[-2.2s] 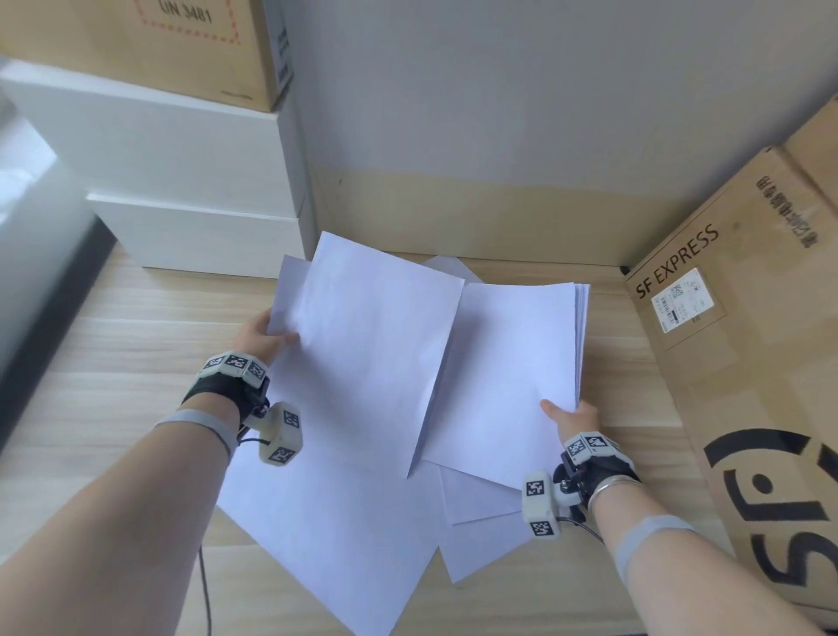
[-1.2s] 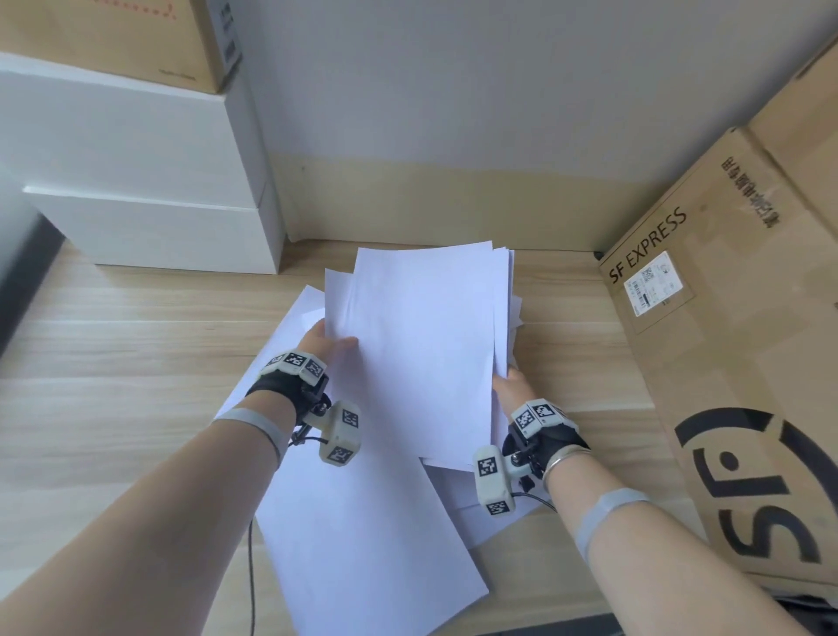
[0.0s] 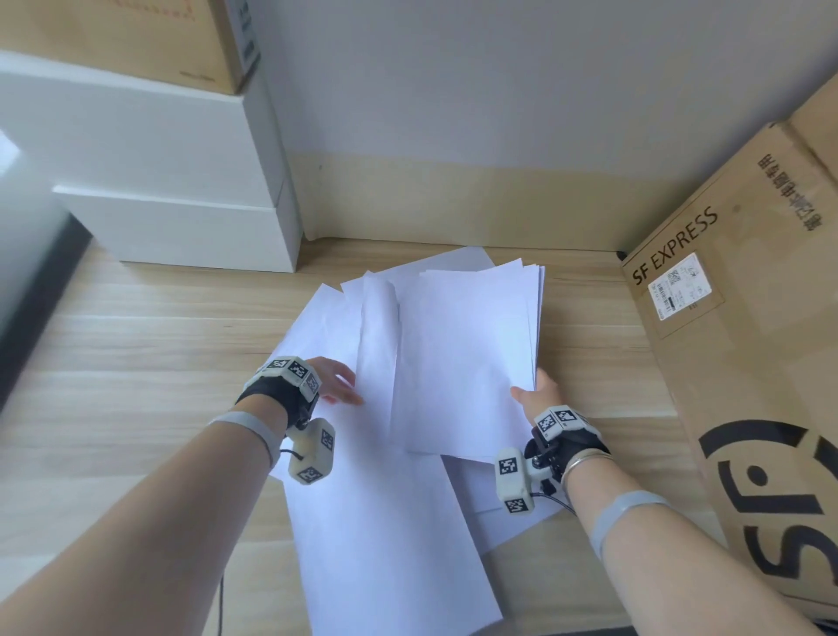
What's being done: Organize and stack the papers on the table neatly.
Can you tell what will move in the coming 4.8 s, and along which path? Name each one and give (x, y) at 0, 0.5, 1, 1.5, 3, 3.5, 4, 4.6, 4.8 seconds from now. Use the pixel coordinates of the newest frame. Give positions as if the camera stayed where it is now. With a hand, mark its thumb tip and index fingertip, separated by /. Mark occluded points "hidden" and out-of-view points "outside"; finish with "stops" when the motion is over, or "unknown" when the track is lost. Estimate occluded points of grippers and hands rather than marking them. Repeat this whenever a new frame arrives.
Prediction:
stack of white paper: (465, 361) (481, 363) (493, 371) (507, 371) (444, 388) (444, 391) (453, 298) (441, 294) (435, 290)
loose white paper sheets: (373, 485) (377, 455) (390, 373) (404, 347) (402, 399) hidden hidden hidden hidden
left hand: (362, 401)/(354, 387) (363, 381)/(369, 378) (405, 293)/(415, 291) (369, 287)/(367, 266) (403, 293)/(413, 297) (421, 305)/(417, 280) (406, 284)/(399, 267) (414, 257)/(391, 221) (395, 287)/(385, 260)
right hand: (517, 391)/(518, 377) (530, 395)/(530, 382) (516, 400)/(526, 385) (517, 409)/(523, 389) (505, 384)/(503, 383) (496, 398)/(501, 380) (513, 336)/(509, 330) (492, 286)/(506, 267) (478, 298)/(489, 287)

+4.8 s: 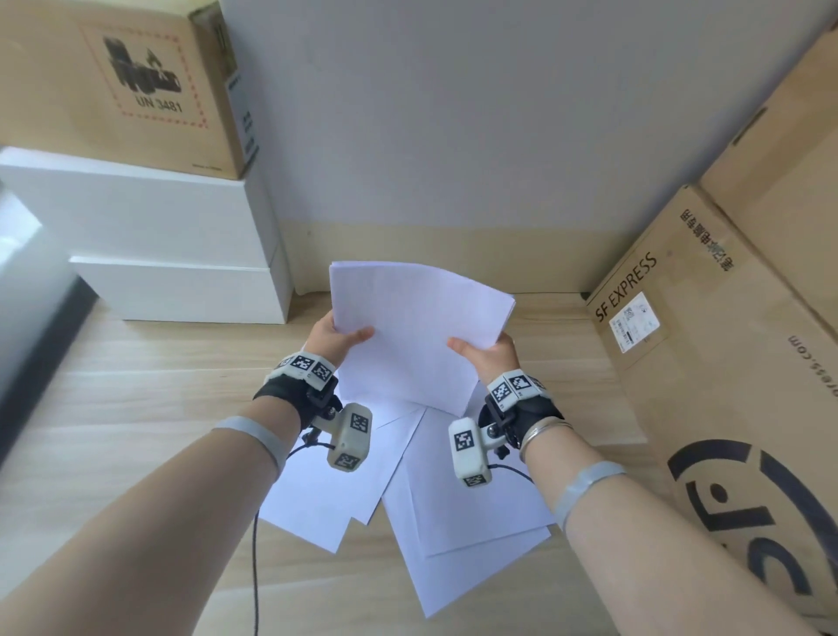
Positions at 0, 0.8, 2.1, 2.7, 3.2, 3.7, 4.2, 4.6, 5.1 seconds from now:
stack of white paper: (412, 334) (403, 352) (349, 373) (350, 374) (349, 389) (346, 395) (334, 401) (338, 402) (341, 405)
loose white paper sheets: (478, 496) (478, 496) (455, 402) (466, 412) (463, 428) (461, 433) (455, 435) (461, 431) (509, 407)
left hand: (377, 333)/(367, 310) (365, 371)/(358, 361) (314, 385)/(308, 390) (315, 386)/(308, 390) (312, 401)/(305, 404) (311, 406)/(303, 409) (301, 411)/(290, 420) (303, 413)/(293, 422) (307, 414)/(296, 417)
right hand: (450, 340)/(460, 329) (428, 382)/(441, 378) (472, 360)/(490, 339) (506, 377)/(511, 366) (494, 383)/(487, 349) (477, 437)/(516, 390) (477, 436)/(516, 426) (506, 421)/(517, 413) (568, 408)/(560, 397)

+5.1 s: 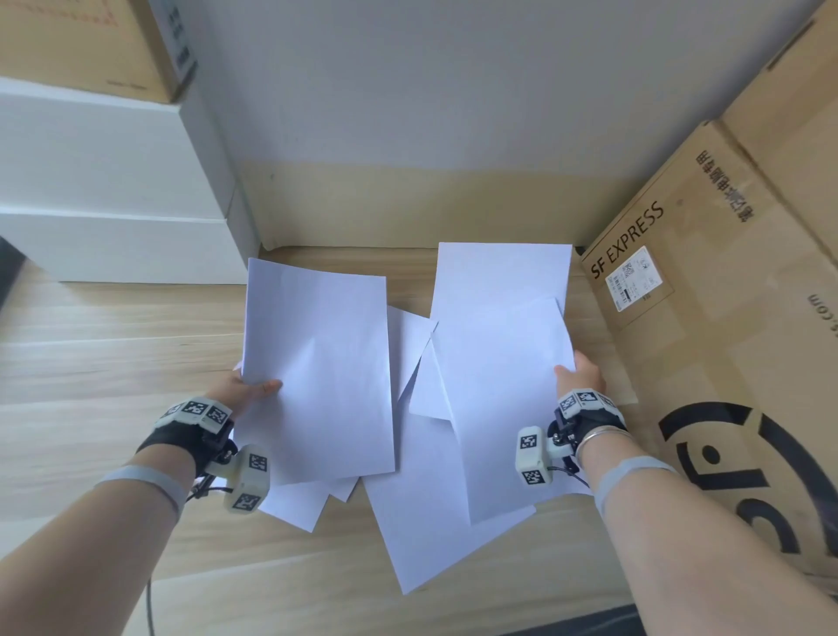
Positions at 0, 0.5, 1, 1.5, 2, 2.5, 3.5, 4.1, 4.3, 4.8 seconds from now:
stack of white paper: (318, 374) (329, 386) (319, 405) (365, 393) (375, 318) (358, 284) (341, 283) (308, 346) (281, 366) (270, 382)
loose white paper sheets: (501, 374) (446, 386) (397, 395) hidden hidden hidden hidden hidden hidden hidden
loose white paper sheets: (301, 502) (301, 502) (301, 502) (301, 502) (301, 502) (301, 502) (301, 502) (301, 502) (392, 376) (385, 374)
left hand: (281, 384)/(269, 387) (312, 394)/(302, 394) (317, 404)/(309, 404) (335, 393)/(319, 402) (340, 351)/(334, 334) (314, 294)/(304, 268) (307, 299)/(298, 289) (263, 348)/(258, 349) (241, 365)/(230, 369) (222, 387)/(219, 388)
right hand: (563, 372)/(554, 360) (510, 363)/(503, 354) (457, 359)/(455, 357) (423, 358)/(431, 351) (441, 327)/(442, 313) (431, 277)/(436, 251) (381, 312)/(394, 310) (386, 328)/(386, 332) (406, 355)/(412, 334) (397, 370)/(426, 338)

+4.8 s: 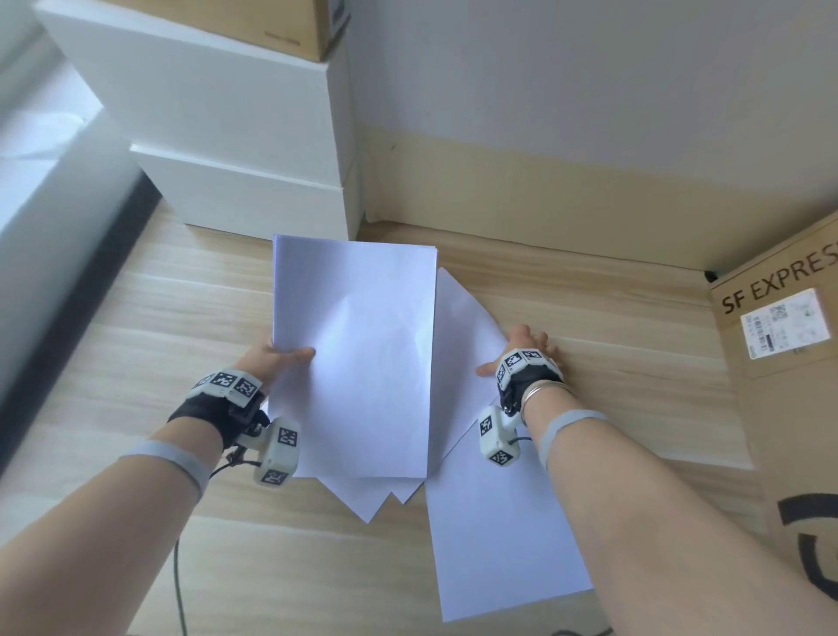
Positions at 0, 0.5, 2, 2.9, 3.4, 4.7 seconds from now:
stack of white paper: (354, 358) (354, 355) (349, 374) (391, 408) (406, 414) (414, 408)
loose white paper sheets: (456, 367) (470, 367) (437, 408) (523, 517) (541, 532) (654, 487)
left hand: (311, 354)/(307, 353) (311, 350)/(307, 349) (302, 365)/(301, 362) (350, 396)/(350, 395) (368, 403)/(362, 402) (381, 390)/(370, 391)
right hand: (480, 372)/(515, 344) (494, 349)/(503, 324) (484, 334)/(492, 299) (538, 410)/(564, 360) (522, 452)/(562, 403) (667, 409)/(660, 412)

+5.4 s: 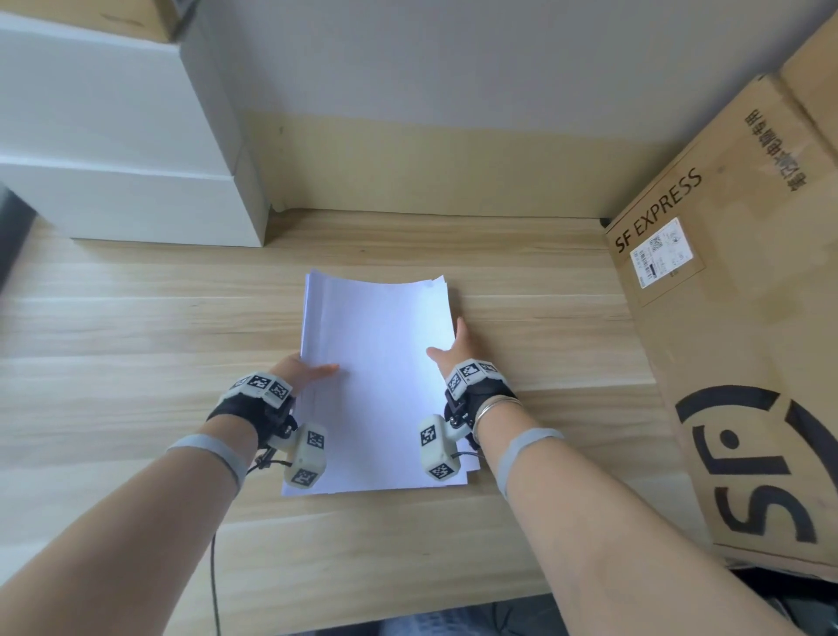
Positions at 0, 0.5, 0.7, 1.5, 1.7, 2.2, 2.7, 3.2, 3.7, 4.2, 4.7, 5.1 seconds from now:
stack of white paper: (380, 383) (395, 338) (400, 289) (387, 269) (394, 240) (381, 257) (386, 247) (385, 261) (386, 267) (394, 267) (395, 267) (393, 255)
left hand: (339, 367)/(323, 377) (361, 334)/(336, 336) (358, 295)/(344, 299) (337, 256)/(325, 236) (346, 235)/(329, 213) (341, 241)/(316, 215) (346, 283)/(336, 273) (354, 291)/(336, 262) (350, 288)/(339, 261) (352, 287)/(346, 275) (357, 288)/(348, 274) (349, 283)/(345, 269)
right hand: (427, 350)/(458, 319) (450, 319)/(463, 312) (469, 283)/(476, 266) (448, 262)/(455, 248) (452, 259)/(462, 243) (428, 282)/(440, 264) (441, 269)/(446, 260) (430, 279)/(443, 255) (435, 298)/(449, 273) (434, 306)/(443, 292) (431, 302)/(442, 289) (449, 220)/(458, 225)

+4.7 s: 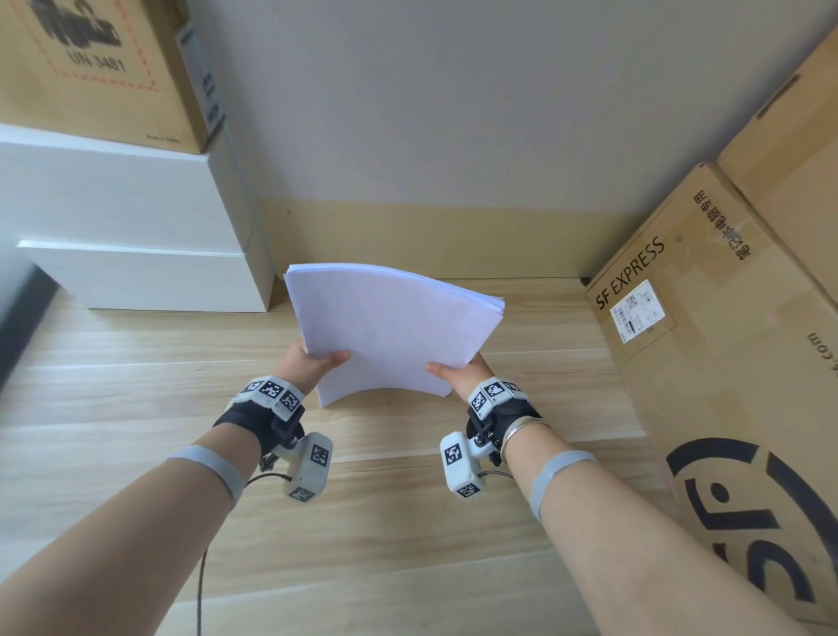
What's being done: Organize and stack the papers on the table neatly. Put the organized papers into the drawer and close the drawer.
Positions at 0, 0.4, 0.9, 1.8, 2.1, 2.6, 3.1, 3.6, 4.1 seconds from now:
stack of white paper: (390, 332) (388, 323) (387, 322) (399, 330) (401, 330) (397, 318) (385, 380) (322, 513) outside
left hand: (355, 352)/(347, 340) (348, 348)/(344, 334) (350, 348)/(345, 336) (366, 369)/(357, 353) (373, 370)/(359, 351) (367, 364)/(363, 353) (357, 396)/(348, 411) (282, 562)/(277, 531) outside
right hand: (424, 364)/(435, 351) (438, 292)/(446, 297) (460, 243)/(443, 242) (426, 366)/(439, 346) (433, 359)/(441, 351) (432, 345)/(437, 347) (420, 384)/(456, 376) (363, 519)/(411, 485) outside/(337, 619)

